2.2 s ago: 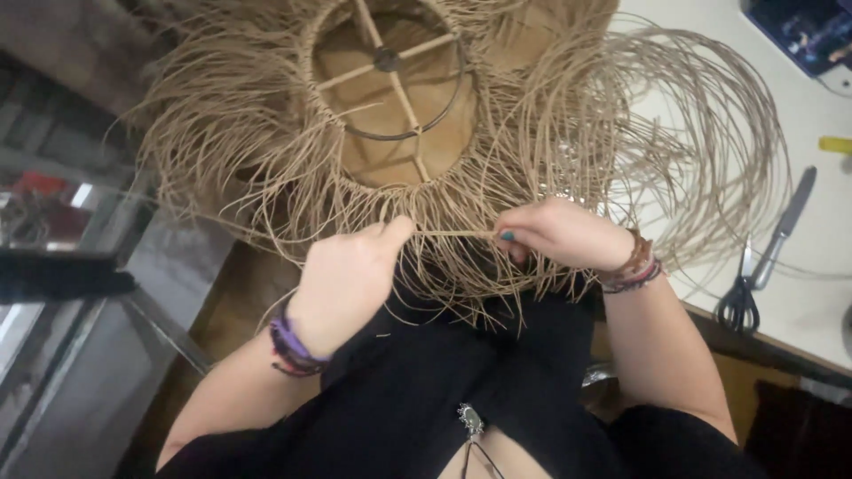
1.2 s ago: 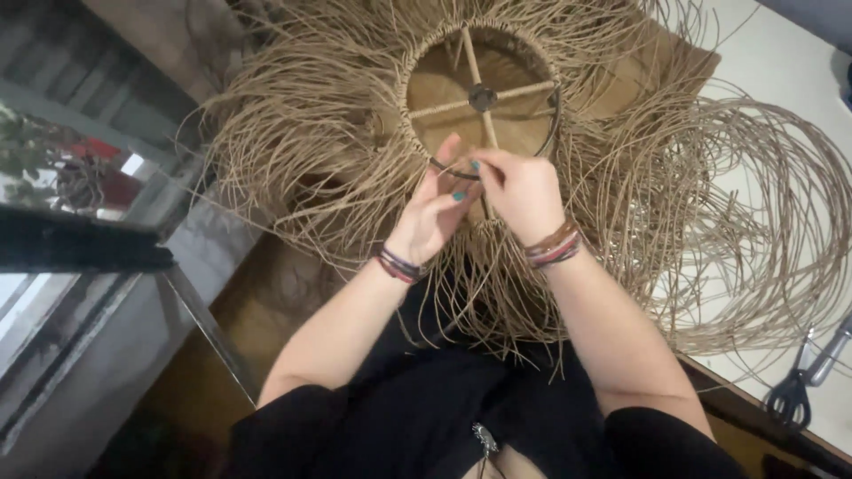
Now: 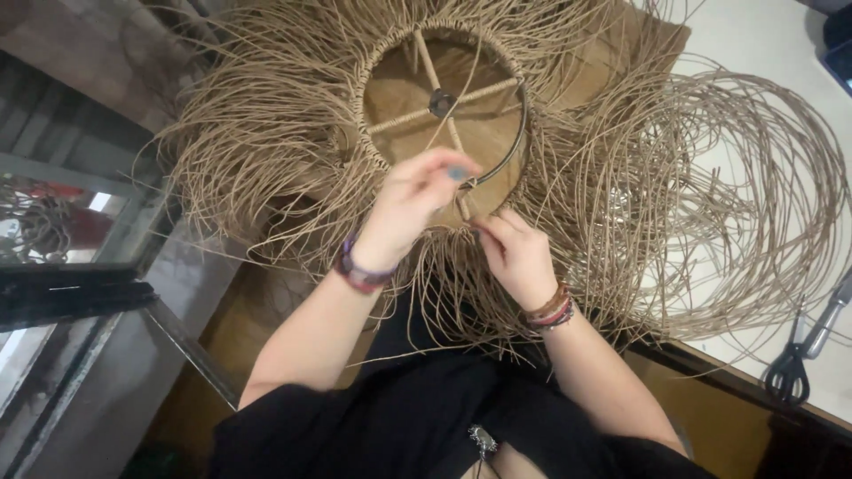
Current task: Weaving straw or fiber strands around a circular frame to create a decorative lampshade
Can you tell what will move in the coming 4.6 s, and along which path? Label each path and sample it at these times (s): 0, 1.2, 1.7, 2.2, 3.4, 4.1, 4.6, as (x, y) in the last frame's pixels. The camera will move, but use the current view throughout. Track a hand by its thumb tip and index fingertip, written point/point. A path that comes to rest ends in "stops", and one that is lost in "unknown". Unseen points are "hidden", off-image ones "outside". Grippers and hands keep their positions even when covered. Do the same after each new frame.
tan fiber strand: (463, 197) (436, 214) (436, 203) (437, 187) (377, 189) hidden hidden
left hand: (456, 167)/(476, 160) (432, 287)/(432, 218) (415, 170)/(427, 171) (416, 117)/(422, 124) (355, 204)/(362, 212) (418, 258)/(450, 252) (558, 195)/(563, 204)
right hand: (480, 228)/(472, 223) (441, 233)/(435, 237) (453, 221)/(450, 223) (454, 248)/(458, 254) (434, 189)/(437, 183) (491, 282)/(492, 238) (629, 323)/(635, 296)

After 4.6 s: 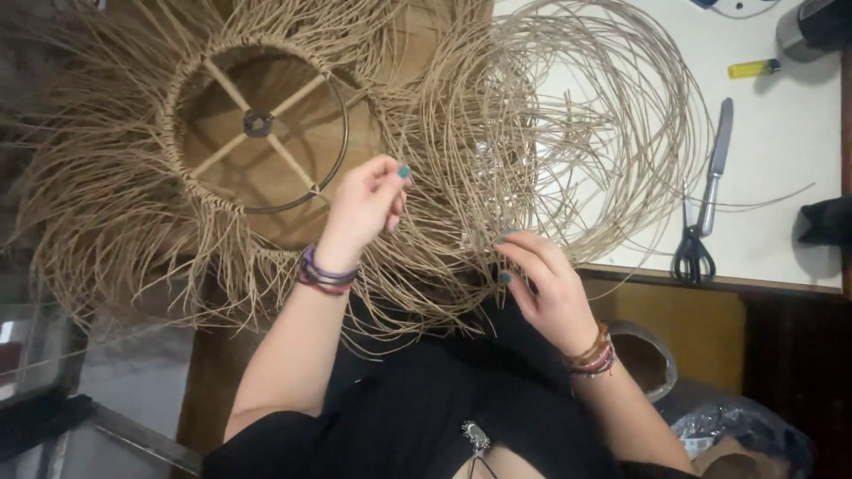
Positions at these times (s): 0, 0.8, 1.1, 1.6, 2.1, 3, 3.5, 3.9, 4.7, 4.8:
tan fiber strand: (446, 220) (431, 268) (446, 256) (459, 264) (463, 292) (449, 298) (460, 457) (459, 454) (360, 335) (391, 324)
left hand: (398, 173)/(406, 180) (360, 197)/(368, 204) (333, 214)/(346, 225) (447, 309)/(462, 316) (385, 210)/(400, 214) (278, 212)/(310, 219) (414, 254)/(436, 231) (421, 250)/(451, 243) (224, 256)/(231, 238) (342, 289)/(297, 235)
right hand: (505, 271)/(496, 245) (466, 294)/(433, 293) (545, 235)/(506, 225) (506, 207)/(481, 203) (510, 309)/(495, 328) (527, 295)/(516, 298) (470, 287)/(462, 293) (449, 290)/(449, 287) (485, 310)/(482, 312) (449, 313)/(451, 316)

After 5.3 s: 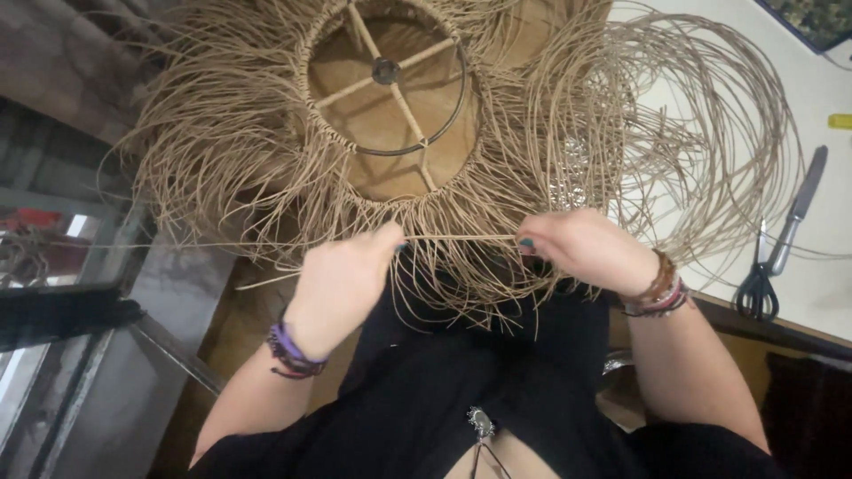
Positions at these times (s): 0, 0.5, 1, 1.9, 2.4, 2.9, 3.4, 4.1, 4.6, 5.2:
tan fiber strand: (459, 237) (423, 241) (384, 142) (421, 159) (415, 174) (407, 174) (393, 164) (381, 154) (350, 169) (321, 185)
left hand: (389, 247)/(396, 247) (352, 262)/(374, 255) (380, 151)/(373, 120) (422, 135)/(429, 133) (419, 227)/(396, 178) (365, 259)/(362, 188) (392, 143)/(381, 137) (330, 86)/(346, 92) (344, 190)/(360, 207) (264, 235)/(295, 223)
right hand: (532, 240)/(516, 236) (486, 228)/(467, 230) (396, 138)/(399, 139) (445, 178)/(436, 170) (426, 195)/(415, 197) (411, 191)/(401, 197) (411, 182)/(406, 180) (410, 200)/(402, 200) (393, 162)/(381, 140) (367, 156)/(383, 156)

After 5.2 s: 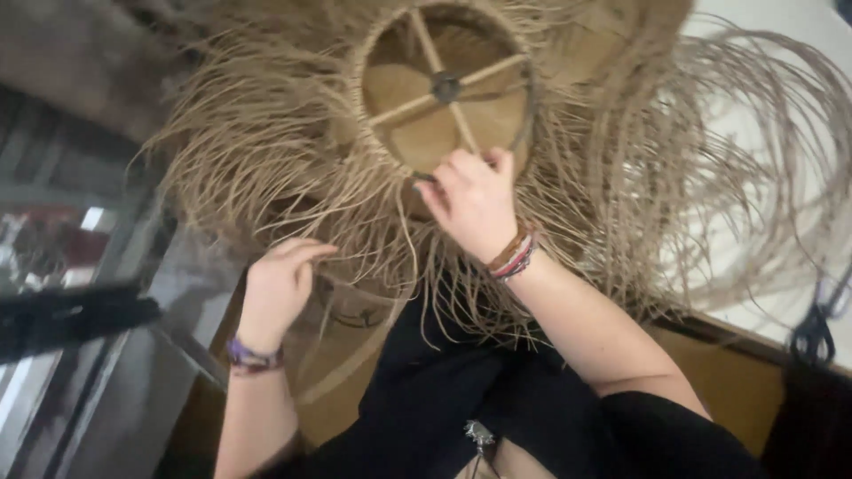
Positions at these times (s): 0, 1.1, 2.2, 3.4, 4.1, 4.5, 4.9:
tan fiber strand: hidden (640, 172) (611, 317) (615, 477) outside (633, 305) (548, 335)
left hand: (302, 262)/(335, 250) (666, 71)/(668, 89) (547, 368)/(553, 385) (658, 244)/(691, 255) (703, 298)/(723, 316) (591, 196)/(613, 199) (450, 223)/(450, 221)
right hand: (419, 185)/(436, 186) (729, 271)/(730, 249) (698, 211)/(681, 202) (713, 362)/(681, 340) (674, 337)/(663, 316) (663, 341)/(643, 345) (670, 354)/(662, 353)

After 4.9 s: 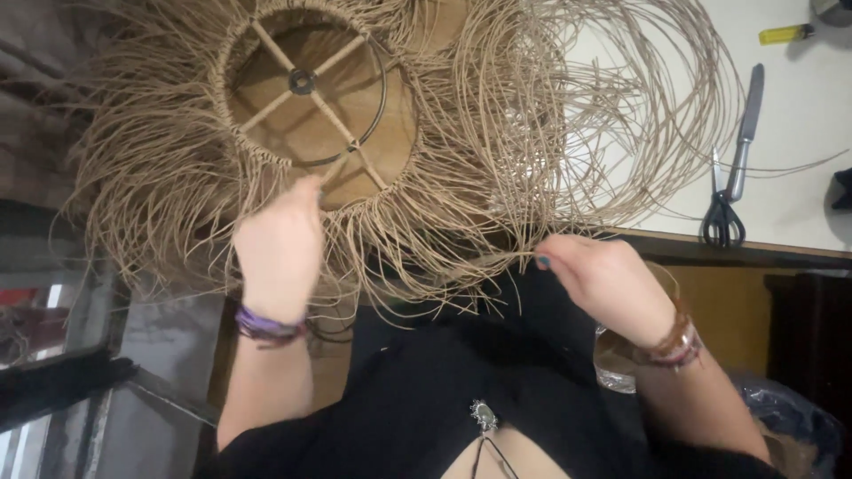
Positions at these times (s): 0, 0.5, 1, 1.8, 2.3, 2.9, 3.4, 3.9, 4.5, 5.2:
tan fiber strand: (433, 266) (445, 231) (390, 244) (321, 162) (342, 171) (366, 161) (354, 173) (347, 173) (339, 178) (311, 160)
left hand: (311, 187)/(316, 187) (395, 246)/(405, 242) (319, 262)/(343, 257) (332, 209)/(316, 165) (324, 172)/(325, 174) (345, 138)/(356, 144) (309, 195)/(294, 156) (348, 211)/(305, 163) (370, 236)/(346, 189) (258, 96)/(268, 115)
right hand: (549, 256)/(545, 258) (502, 225)/(475, 222) (461, 237)/(445, 233) (338, 146)/(341, 147) (345, 162)/(340, 117) (388, 182)/(382, 176) (373, 199)/(367, 205) (370, 198)/(362, 207) (353, 203)/(348, 213) (358, 200)/(353, 203)

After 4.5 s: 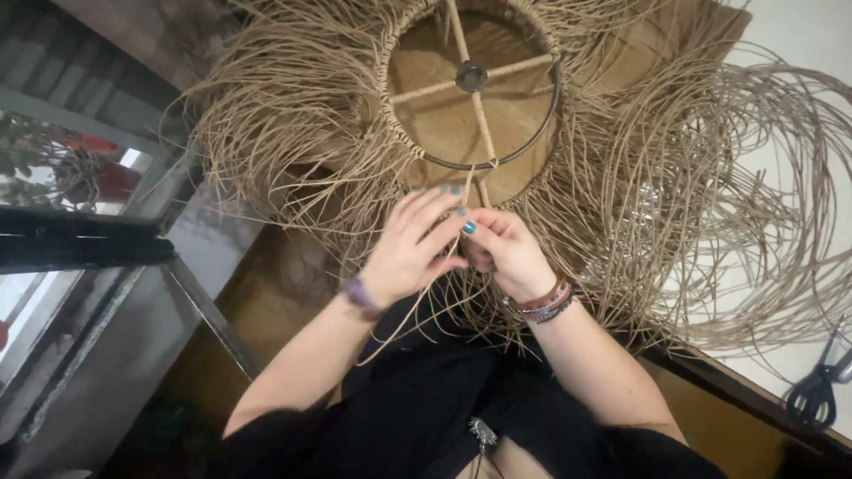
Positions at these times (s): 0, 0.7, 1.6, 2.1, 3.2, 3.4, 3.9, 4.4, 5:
tan fiber strand: (466, 194) (450, 167) (427, 200) (416, 174) hidden hidden hidden hidden hidden
tan fiber strand: hidden hidden hidden hidden hidden (620, 162) (642, 206) (600, 289) (661, 257)
left hand: (471, 265)/(473, 213) (439, 90)/(432, 106) (402, 209)/(433, 205) (398, 191)/(406, 198) (634, 192)/(642, 186) (629, 135)/(607, 138) (633, 96)/(642, 109) (558, 260)/(565, 258) (616, 102)/(632, 102)
right hand: (464, 221)/(455, 228) (472, 222)/(465, 222) (426, 258)/(416, 252) (432, 165)/(442, 160) (707, 283)/(713, 255) (692, 283)/(703, 257) (695, 292)/(702, 261) (616, 295)/(592, 282) (763, 347)/(735, 349)

